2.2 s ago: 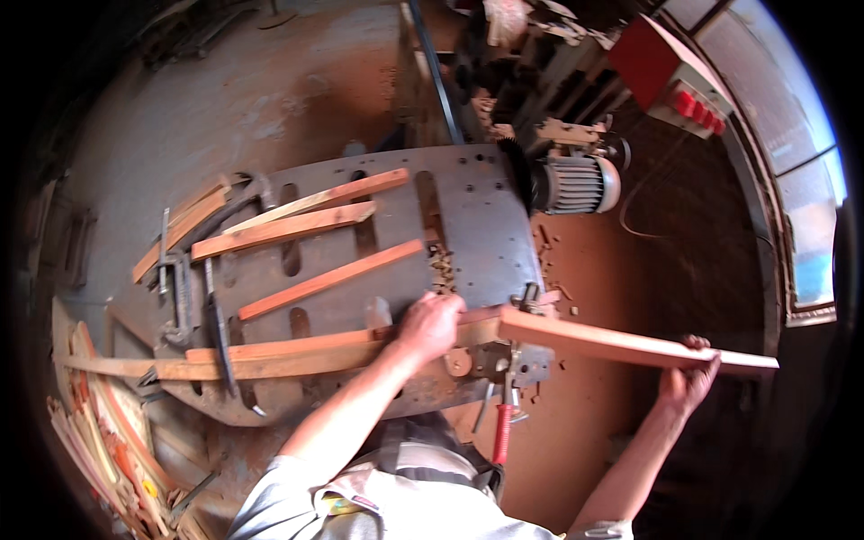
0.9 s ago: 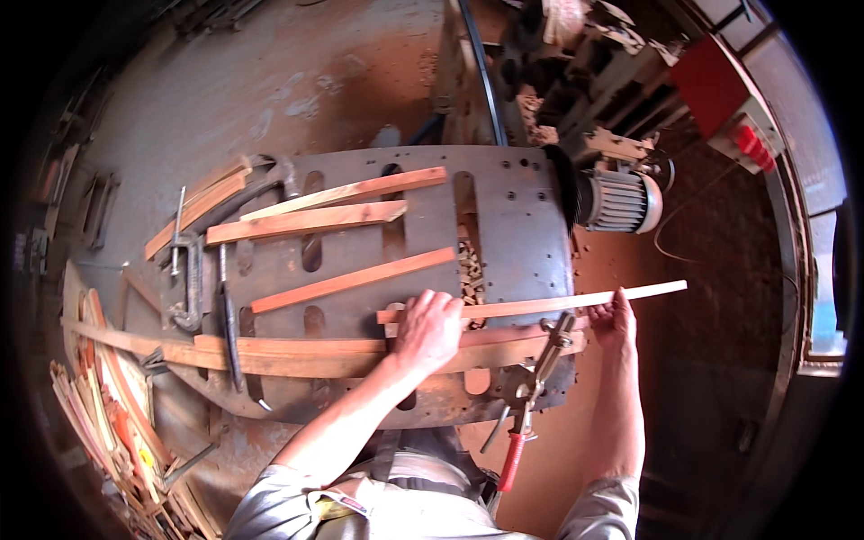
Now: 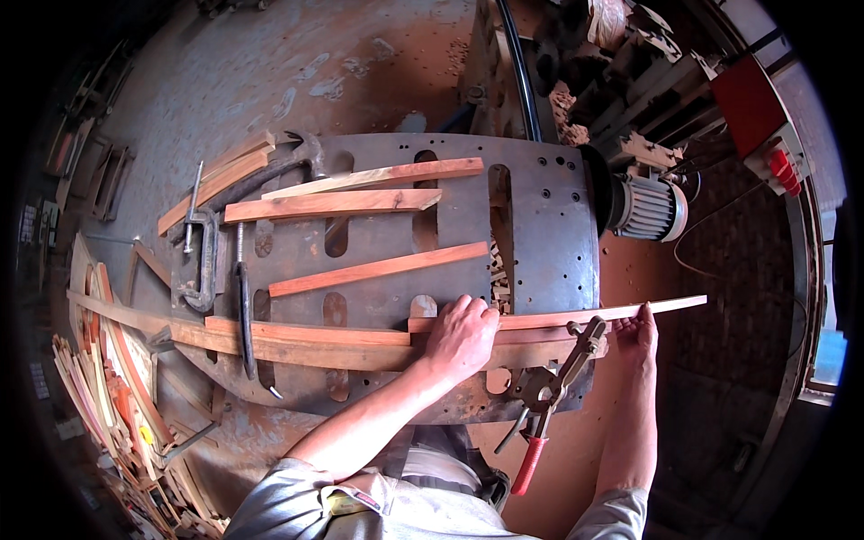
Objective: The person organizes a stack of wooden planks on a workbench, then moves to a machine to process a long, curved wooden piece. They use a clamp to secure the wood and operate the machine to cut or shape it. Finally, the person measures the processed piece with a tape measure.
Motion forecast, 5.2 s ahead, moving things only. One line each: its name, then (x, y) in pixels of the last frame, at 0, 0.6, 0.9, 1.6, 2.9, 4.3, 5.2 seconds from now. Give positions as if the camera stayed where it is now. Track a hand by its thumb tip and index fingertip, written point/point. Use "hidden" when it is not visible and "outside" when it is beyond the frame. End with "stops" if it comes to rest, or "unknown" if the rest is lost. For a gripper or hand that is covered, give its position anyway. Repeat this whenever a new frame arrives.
reddish wooden strips (workpiece): (556, 319) (567, 320) (562, 322) (575, 322) (593, 315) (589, 299) (596, 286)
slotted metal sliding table: (398, 277) (398, 277) (398, 277) (398, 277) (398, 277) (430, 250) (431, 243)
red-handled toggle clamp: (553, 398) (553, 398) (553, 398) (549, 395) (564, 372) stops
left hand: (496, 324)/(489, 324) (484, 326)/(485, 318) (499, 332)/(497, 313) (484, 367)/(501, 320) (479, 369)/(493, 323) (477, 354)/(496, 311) (482, 342)/(498, 301)
right hand: (648, 303)/(636, 299) (623, 325)/(612, 325) (614, 335)/(608, 329) (502, 450)/(534, 422) (769, 152)/(763, 167) (661, 280)/(656, 285) (662, 264)/(656, 271)

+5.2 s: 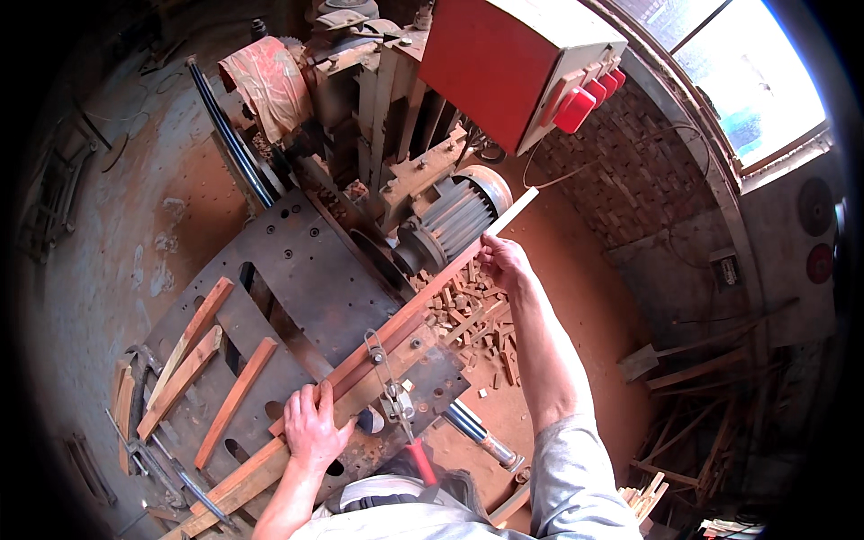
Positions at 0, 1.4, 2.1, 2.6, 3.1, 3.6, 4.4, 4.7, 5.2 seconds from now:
reddish wooden strips (workpiece): (412, 310) (353, 345) (352, 348) (360, 365) (365, 381) stops
reddish wooden offcut strip: (486, 240) (520, 245) (533, 346) (471, 352) (352, 358) (263, 409) (253, 417) stops
slotted metal sliding table: (277, 364) (273, 353) (281, 352) (278, 373) (284, 390) stops
left hand: (350, 422)/(327, 385) (347, 407)/(324, 374) (350, 403)/(328, 369) (361, 418)/(337, 383) (346, 437)/(328, 415) (255, 432)/(244, 416) (248, 435)/(242, 428) stops
right hand: (484, 231)/(482, 242) (536, 233)/(526, 236) (552, 339)/(539, 328) (473, 356)/(472, 340) (331, 370)/(339, 355) (319, 455)/(322, 431) (372, 467)/(365, 452) (372, 472)/(364, 458) (377, 471)/(370, 461)

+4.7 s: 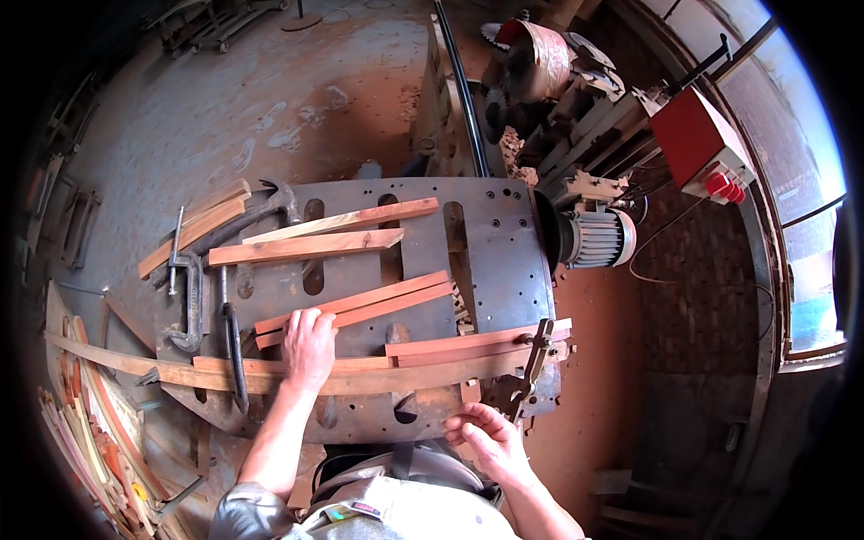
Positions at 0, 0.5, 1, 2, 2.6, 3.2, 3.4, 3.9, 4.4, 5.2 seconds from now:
reddish wooden offcut strip: (356, 315) (355, 316) (369, 318) (391, 322) (354, 279) (372, 304) (411, 317) (477, 318) (485, 322) (483, 332)
left hand: (333, 333)/(331, 317) (339, 331)/(334, 319) (344, 335)/(342, 320) (367, 337)/(365, 323) (340, 327)/(329, 311) (344, 344)/(339, 328) (392, 338)/(392, 319) (460, 330)/(465, 314) (468, 334)/(473, 319) (474, 335)/(476, 331)
right hand: (464, 424)/(459, 409) (466, 425)/(460, 414) (455, 432)/(451, 415) (512, 447)/(513, 434) (530, 434)/(531, 422) (517, 450)/(518, 436) (509, 453)/(514, 438) (504, 452)/(509, 438) (508, 448)/(513, 434) (525, 445)/(524, 435)

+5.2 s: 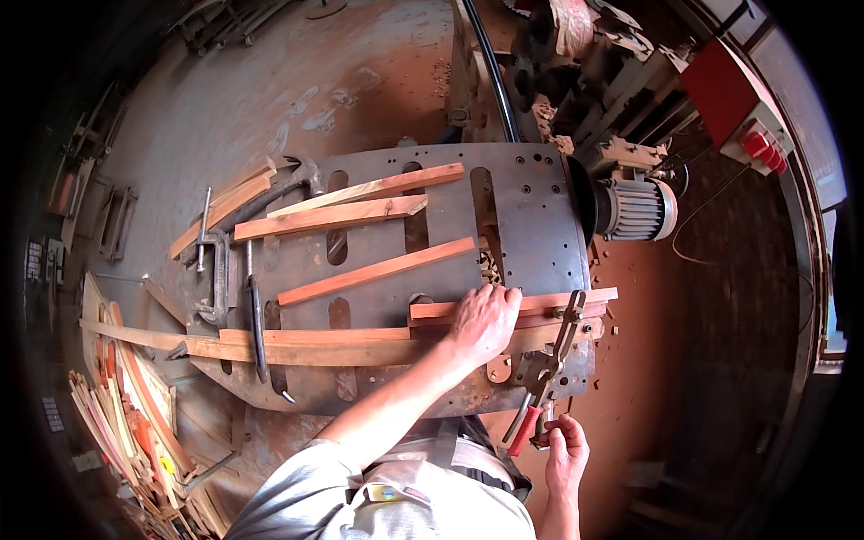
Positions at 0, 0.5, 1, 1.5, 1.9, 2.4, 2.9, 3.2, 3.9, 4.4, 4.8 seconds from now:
reddish wooden strips (workpiece): (520, 316) (520, 316) (520, 316) (520, 316) (520, 316) (510, 310) (518, 306) (521, 302) (522, 295) (507, 295) (501, 293)
reddish wooden offcut strip: (514, 304) (514, 303) (524, 303) (419, 283) (387, 275) (374, 277) stops
slotted metal sliding table: (394, 277) (394, 277) (394, 277) (394, 277) (394, 277) (394, 277) (394, 277) (394, 277) (394, 277) (394, 265) (406, 261)
red-handled toggle clamp: (551, 371) (551, 371) (551, 371) (551, 371) (551, 371) (547, 367) (564, 371) (583, 337) (562, 349) (548, 356) (529, 339)
left hand: (505, 306)/(506, 301) (501, 306)/(504, 300) (500, 310)/(501, 297) (397, 297)/(396, 281) (370, 292)/(365, 276) (488, 359)/(496, 309) (496, 346)/(509, 313) (506, 336)/(511, 303) (510, 341)/(505, 297) (487, 341)/(490, 303) (474, 342)/(478, 302)
right hand: (555, 429)/(555, 418) (550, 426)/(549, 414) (537, 428)/(542, 415) (547, 427)/(549, 415) (548, 426)/(550, 415) (511, 434)/(528, 415) (516, 413)/(520, 400) (521, 405)/(535, 383) (534, 394)/(532, 387) (511, 399)/(511, 396) (495, 397)/(498, 386)

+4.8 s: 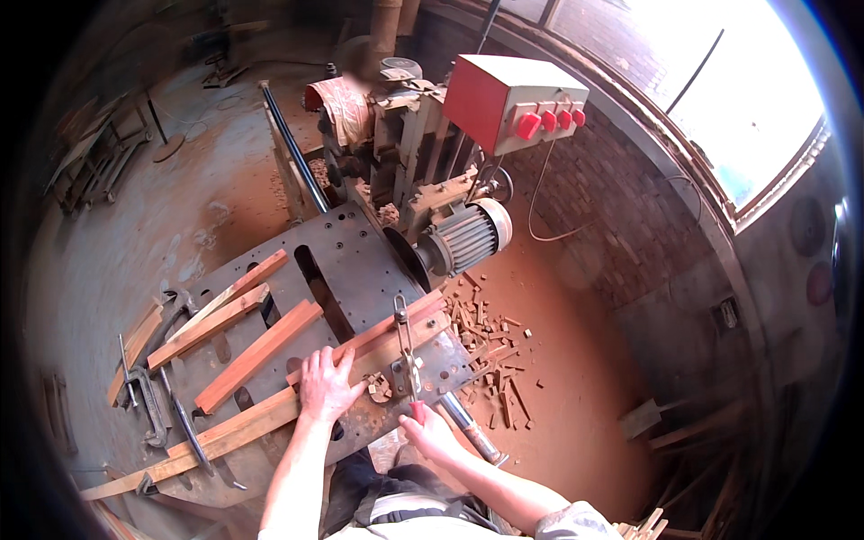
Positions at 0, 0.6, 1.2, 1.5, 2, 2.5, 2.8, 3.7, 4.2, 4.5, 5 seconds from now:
reddish wooden strips (workpiece): (367, 339) (357, 325) (355, 299) (343, 296) (350, 292) (336, 296) (349, 302) (326, 283) (316, 271) (302, 260) (275, 224)
slotted metal sliding table: (297, 351) (288, 340) (286, 310) (279, 310) (284, 308) (279, 311) (285, 319) (262, 307) (244, 295) (229, 278) (218, 241)
red-handled toggle clamp: (409, 364) (396, 354) (392, 344) (392, 344) (392, 344) (392, 344) (392, 344) (362, 300) (345, 277) (319, 254) (287, 211)
left hand: (362, 383)/(349, 350) (353, 378)/(342, 344) (351, 361)/(339, 331) (349, 353)/(336, 325) (348, 353)/(333, 323) (342, 352)/(329, 323) (351, 351)/(339, 321) (321, 323)/(307, 292) (301, 302)/(285, 270) (284, 282)/(271, 251) (257, 237)/(249, 211)
right hand: (401, 419)/(405, 413) (389, 408)/(395, 403) (617, 209)/(619, 200) (614, 216)/(604, 215) (642, 227)/(635, 218) (638, 206)/(629, 201) (659, 211)/(648, 213) (362, 346)/(366, 347) (343, 320)/(351, 333) (320, 297)/(328, 314) (278, 244)/(286, 258)

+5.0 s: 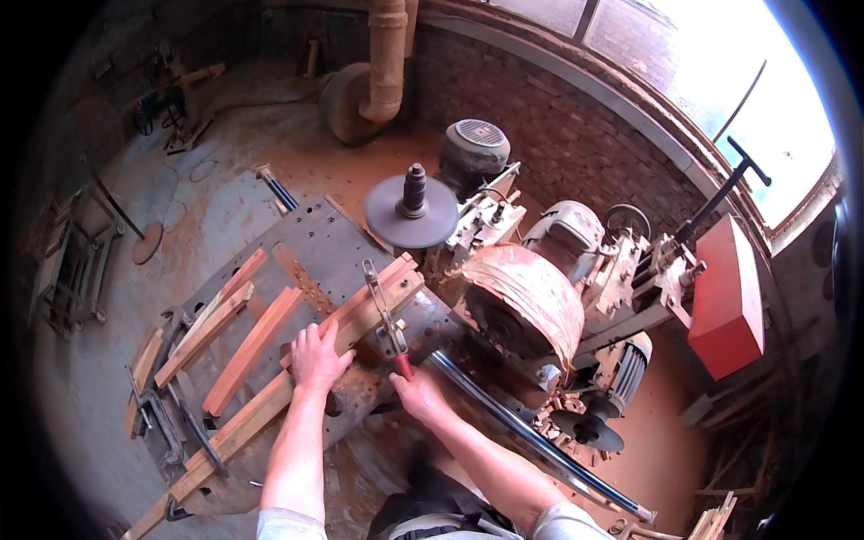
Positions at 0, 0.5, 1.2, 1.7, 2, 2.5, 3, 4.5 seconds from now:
reddish wooden strips (workpiece): (351, 309) (325, 279) (301, 249) (308, 248) (302, 244) (255, 290) (169, 492) hidden
slotted metal sliding table: (290, 348) (270, 319) (240, 292) (242, 281) (242, 281) (236, 299) (271, 341) outside
red-handled toggle clamp: (391, 328) (364, 296) (331, 256) (316, 244) (319, 247) (327, 259) (369, 298) hidden
left hand: (350, 354)/(333, 323) (327, 321)/(312, 291) (294, 272)/(277, 264) (301, 259)/(297, 256) (297, 253)/(297, 244) (242, 302)/(253, 288) (194, 527)/(184, 498) unknown
right hand: (391, 372)/(400, 382) (363, 341)/(371, 341) (335, 300)/(347, 293) (320, 276)/(330, 287) (326, 282)/(333, 288) (332, 288)/(339, 290) (364, 324)/(373, 335) (625, 523)/(617, 509)

